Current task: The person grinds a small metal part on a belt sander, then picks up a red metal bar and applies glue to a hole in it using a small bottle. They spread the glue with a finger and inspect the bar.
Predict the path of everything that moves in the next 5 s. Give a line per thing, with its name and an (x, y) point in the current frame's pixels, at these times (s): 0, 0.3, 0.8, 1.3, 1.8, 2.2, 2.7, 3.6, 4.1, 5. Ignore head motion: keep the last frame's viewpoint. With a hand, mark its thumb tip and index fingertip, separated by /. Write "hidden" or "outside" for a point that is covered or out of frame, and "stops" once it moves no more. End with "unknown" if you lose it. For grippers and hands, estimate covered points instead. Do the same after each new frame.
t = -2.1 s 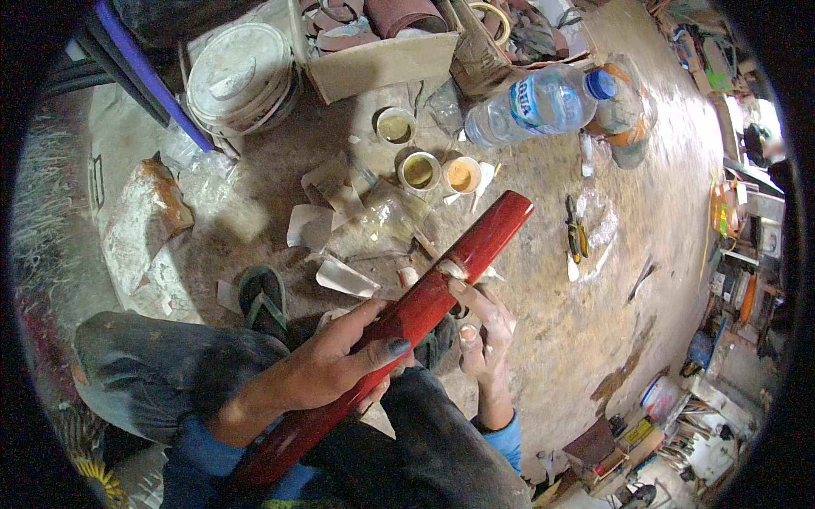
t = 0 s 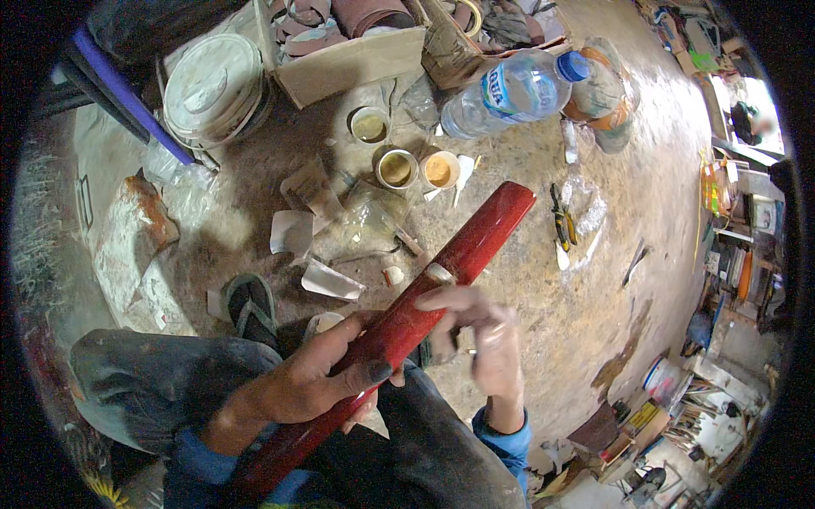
red curved metal bar: (400, 328) (402, 327) (407, 331) (403, 319) (510, 405) (509, 399) (475, 347) (507, 368) (524, 381) (487, 353)
left hand: (389, 363)/(401, 342) (390, 366)/(400, 345) (394, 371)/(401, 344) (381, 384)/(387, 339) outside/(358, 451) outside/(372, 444) (422, 433)/(425, 348) (433, 432)/(419, 420) (460, 400)/(475, 362) (474, 357)/(486, 327)
right hand: (534, 310)/(445, 293) (524, 306)/(458, 274) (521, 308)/(451, 297) (553, 397)/(523, 369) (552, 342)/(529, 359) (568, 367)/(570, 306) (561, 320)/(538, 243) (613, 340)/(545, 333) (601, 424)/(547, 384) (501, 373)/(511, 306)

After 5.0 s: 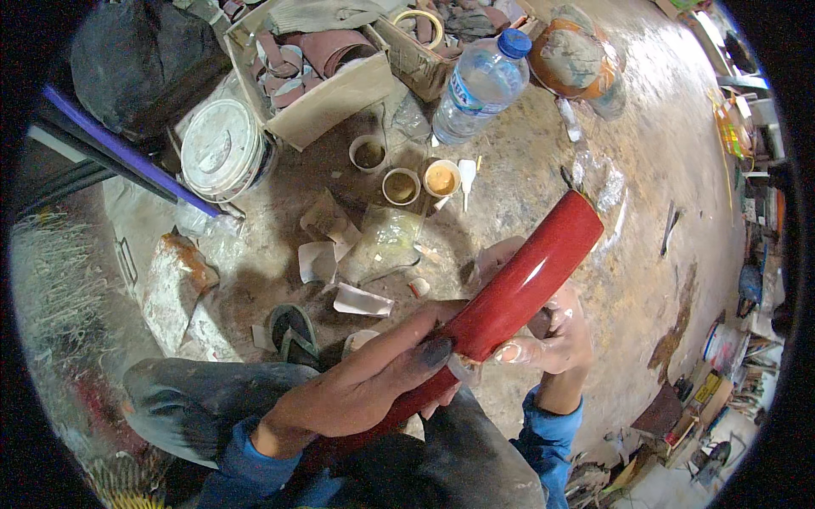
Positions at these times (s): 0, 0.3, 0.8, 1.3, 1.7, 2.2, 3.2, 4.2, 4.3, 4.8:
red curved metal bar: (469, 341) (469, 337) (498, 357) (490, 360) (413, 322) (397, 303) (253, 332) (285, 315) (286, 324) (307, 327)
left hand: (445, 344)/(474, 317) (493, 390)/(462, 300) (448, 429)/(455, 355) (445, 409)/(457, 345) (427, 325)/(426, 270) (415, 292)/(419, 268) (216, 331)/(275, 331) (277, 375)/(282, 323) (278, 365)/(281, 315) (301, 360)/(298, 320)
right hand: (487, 361)/(486, 292) (523, 314)/(470, 285) (556, 352)/(482, 272) (495, 380)/(476, 306) (504, 293)/(491, 281) (487, 309)/(491, 301) (497, 255)/(495, 256) (494, 264)/(513, 253) (497, 285)/(509, 287) (505, 349)/(505, 356)

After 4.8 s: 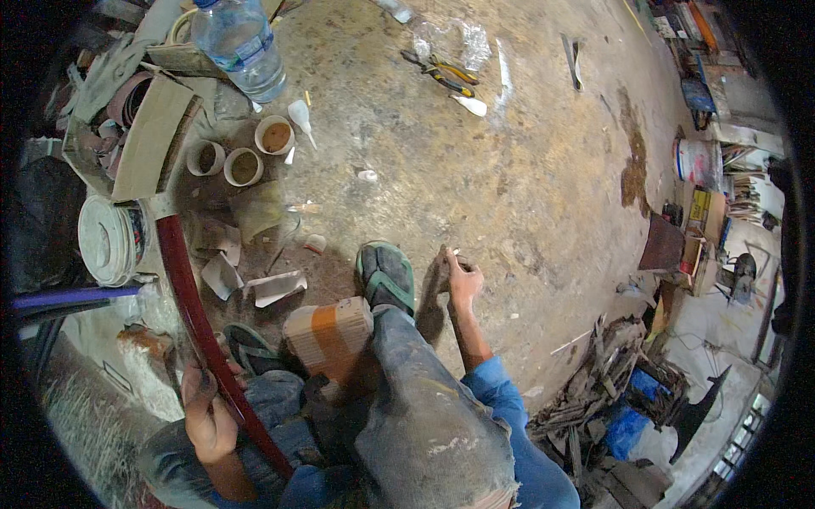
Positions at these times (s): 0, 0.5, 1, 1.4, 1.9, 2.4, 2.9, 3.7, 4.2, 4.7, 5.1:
red curved metal bar: (206, 344) (227, 352) (231, 343) (233, 337) (245, 335) (249, 335) (255, 333) (248, 331) (249, 334) (260, 324) (261, 323)
short cigarette: (455, 252) (446, 243) outside hidden hidden hidden hidden hidden hidden hidden hidden
left hand: (208, 376)/(205, 341) (215, 381)/(244, 343) (236, 372)/(234, 316) (229, 348)/(233, 310) (223, 326)/(248, 313) (227, 330)/(255, 313) (219, 315)/(265, 323) (209, 311)/(264, 336) (210, 311)/(264, 343) (247, 321)/(266, 311) (236, 317)/(275, 322)
right hand: (450, 255)/(456, 262) (452, 246)/(457, 244) outside outside outside outside outside unknown

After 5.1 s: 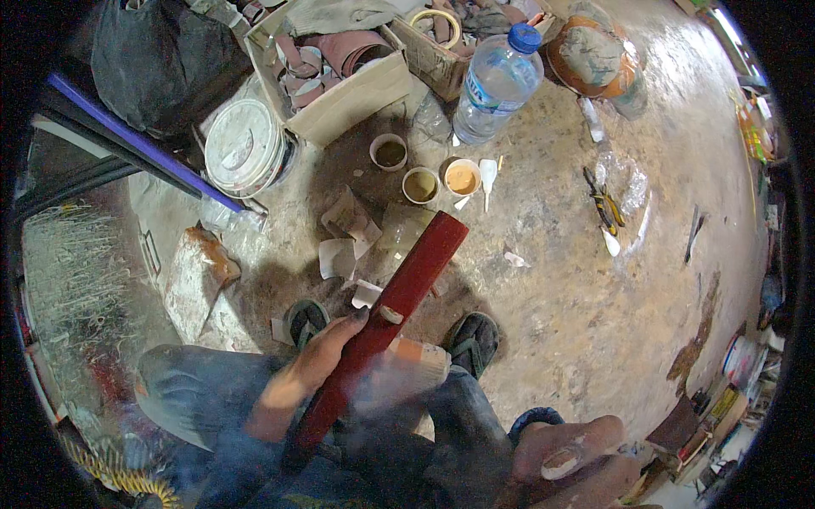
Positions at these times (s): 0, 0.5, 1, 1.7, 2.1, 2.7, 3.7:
right hand: outside outside outside outside (591, 314)/(605, 305) (536, 343)/(539, 343) (536, 355)/(540, 351)

